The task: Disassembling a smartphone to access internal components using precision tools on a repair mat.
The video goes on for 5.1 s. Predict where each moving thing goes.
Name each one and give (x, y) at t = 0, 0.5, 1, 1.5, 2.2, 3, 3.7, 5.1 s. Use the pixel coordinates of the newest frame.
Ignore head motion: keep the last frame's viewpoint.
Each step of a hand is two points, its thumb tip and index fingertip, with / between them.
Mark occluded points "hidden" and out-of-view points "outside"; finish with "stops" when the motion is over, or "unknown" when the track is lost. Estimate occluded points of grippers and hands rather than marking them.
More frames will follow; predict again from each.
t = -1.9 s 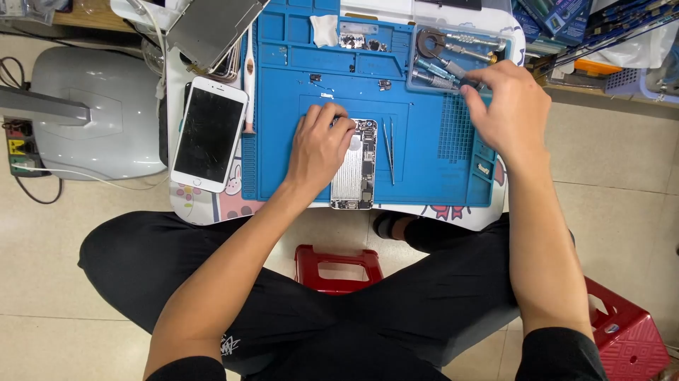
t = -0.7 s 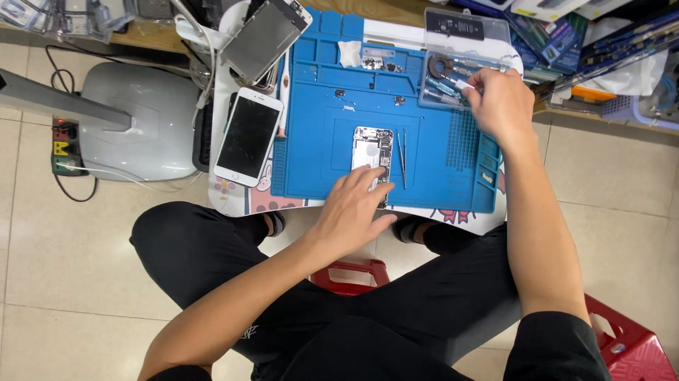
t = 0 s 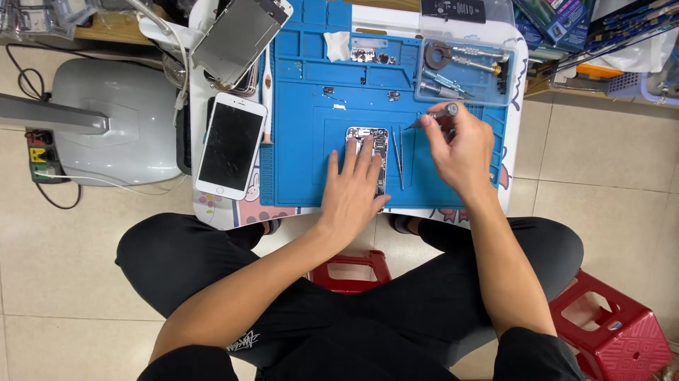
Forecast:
dark grey precision screwdriver: (435, 115) (411, 118) (394, 127) (389, 129) (388, 129) (384, 128) (375, 132) hidden
right hand: (427, 118)/(431, 114) (394, 114)/(402, 113) (385, 126)/(386, 124) (380, 130)/(381, 127) (380, 129)/(380, 126) (372, 125)/(382, 112) (381, 120)/(366, 115) (375, 114)/(370, 106)

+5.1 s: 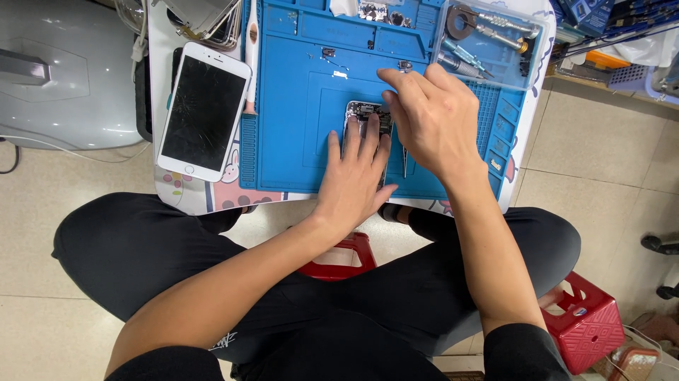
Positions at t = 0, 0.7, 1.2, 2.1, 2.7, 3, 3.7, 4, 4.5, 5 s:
dark grey precision screwdriver: hidden hidden (454, 68) (496, 49) (490, 57) stops
silver precision screwdriver: (505, 23) (505, 23) (505, 23) (505, 23) (503, 20) (504, 26) (503, 63) (441, 91) (435, 76) (465, 72)
left hand: (397, 184)/(386, 133) (395, 185)/(385, 137) (399, 187)/(388, 133) (394, 185)/(386, 134) (394, 184)/(385, 135) (396, 183)/(385, 134) (399, 184)/(389, 132) (395, 188)/(386, 139) (395, 188)/(386, 139) (405, 169)/(393, 132)
right hand: (390, 84)/(384, 73) (392, 92)/(380, 81) (464, 63)/(466, 67) (500, 61)/(508, 56) (518, 24)/(516, 21) (518, 32)/(520, 23) (508, 56)/(507, 53) (447, 84)/(445, 79) (419, 72)/(413, 64) (457, 61)/(441, 69)

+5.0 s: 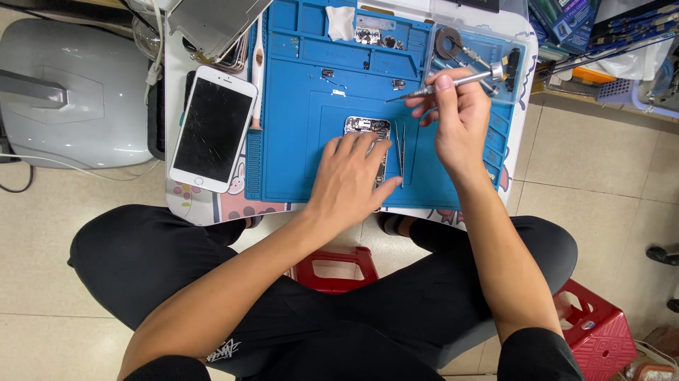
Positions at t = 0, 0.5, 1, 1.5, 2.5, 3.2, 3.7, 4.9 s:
silver precision screwdriver: (448, 85) (439, 104) (445, 106) (443, 108) (443, 106) (410, 108) (405, 110) (397, 111)
left hand: (400, 178)/(388, 143) (387, 132)/(393, 120) (385, 124)/(391, 118) (386, 128)/(390, 123) (389, 130)/(386, 110) (363, 163)/(363, 130) stops
right hand: (443, 76)/(430, 84) (448, 95)/(429, 103) (458, 101)/(438, 103) (457, 103)/(435, 103) (455, 103)/(436, 104) (391, 112)/(390, 116) (389, 114)/(388, 116) (379, 115)/(400, 87)

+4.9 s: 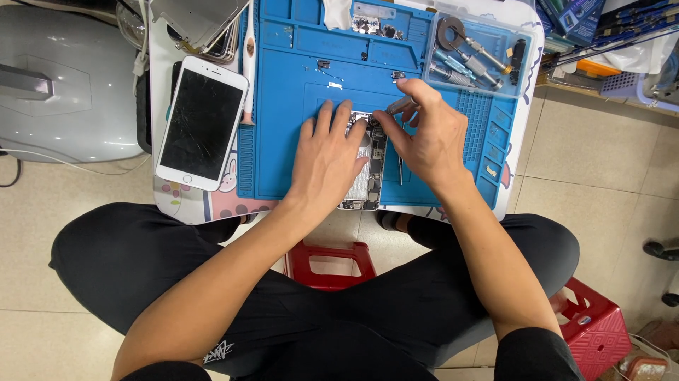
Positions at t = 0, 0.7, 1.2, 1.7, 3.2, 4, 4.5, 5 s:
silver precision screwdriver: (397, 107) (391, 111) (395, 108) (393, 109) (397, 114) (529, 48) (511, 39) (505, 31)
left hand: (363, 161)/(360, 126) (363, 162)/(361, 126) (361, 162)/(359, 126) (362, 162)/(360, 126) (363, 162)/(361, 126) (377, 163)/(372, 118) stops
right hand: (378, 110)/(401, 80) (391, 106)/(383, 84) (394, 103)/(397, 78) (386, 102)/(393, 79) (391, 104)/(391, 95) (563, 41)/(574, 41) (529, 40)/(537, 40) (519, 40)/(539, 21)

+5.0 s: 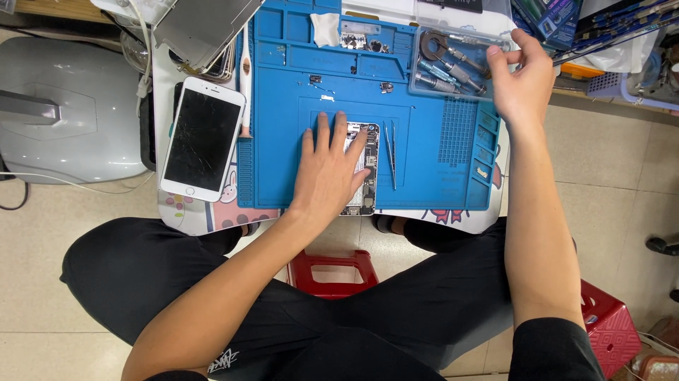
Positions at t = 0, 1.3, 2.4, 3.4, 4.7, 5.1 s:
opened smartphone chassis: (356, 168) (357, 168) (344, 158) (340, 154) (339, 149) (339, 149)
silver precision screwdriver: (483, 40) (471, 48) stops
curved metal tweezers: (390, 155) (447, 114) (423, 129) (425, 133) (416, 147) (408, 148)
left hand: (371, 171)/(363, 128) (376, 182)/(372, 141) (374, 150)/(370, 139) (368, 132)/(374, 127) (383, 142)/(382, 138) (378, 135)/(380, 129)
right hand: (496, 48)/(514, 30) (440, 116)/(443, 112) (413, 132)/(414, 127) (414, 135)/(418, 128) (402, 147)/(406, 145) (395, 144)/(399, 142)

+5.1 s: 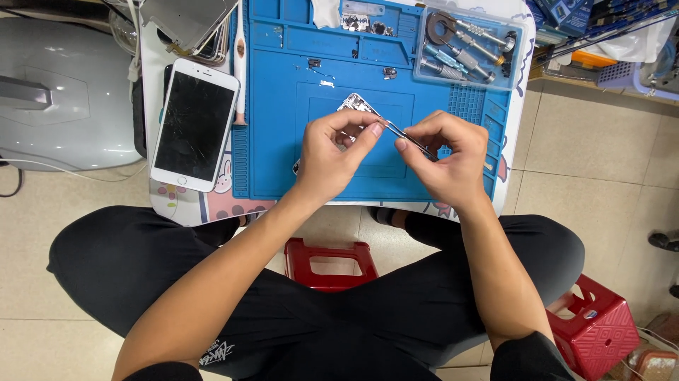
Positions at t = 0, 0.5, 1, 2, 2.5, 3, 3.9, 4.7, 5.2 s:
curved metal tweezers: (414, 142) (428, 137) (422, 140) (416, 136) (394, 135) stops
left hand: (382, 127)/(384, 121) (388, 141)/(394, 140) (391, 150)/(398, 150) (386, 138)/(395, 137) (374, 129)/(375, 122) stops
right hand: (399, 136)/(404, 135) (411, 135)/(413, 133) (412, 136)/(409, 140) (414, 133)/(409, 137) (394, 135)/(389, 135) (397, 133)/(391, 134) stops

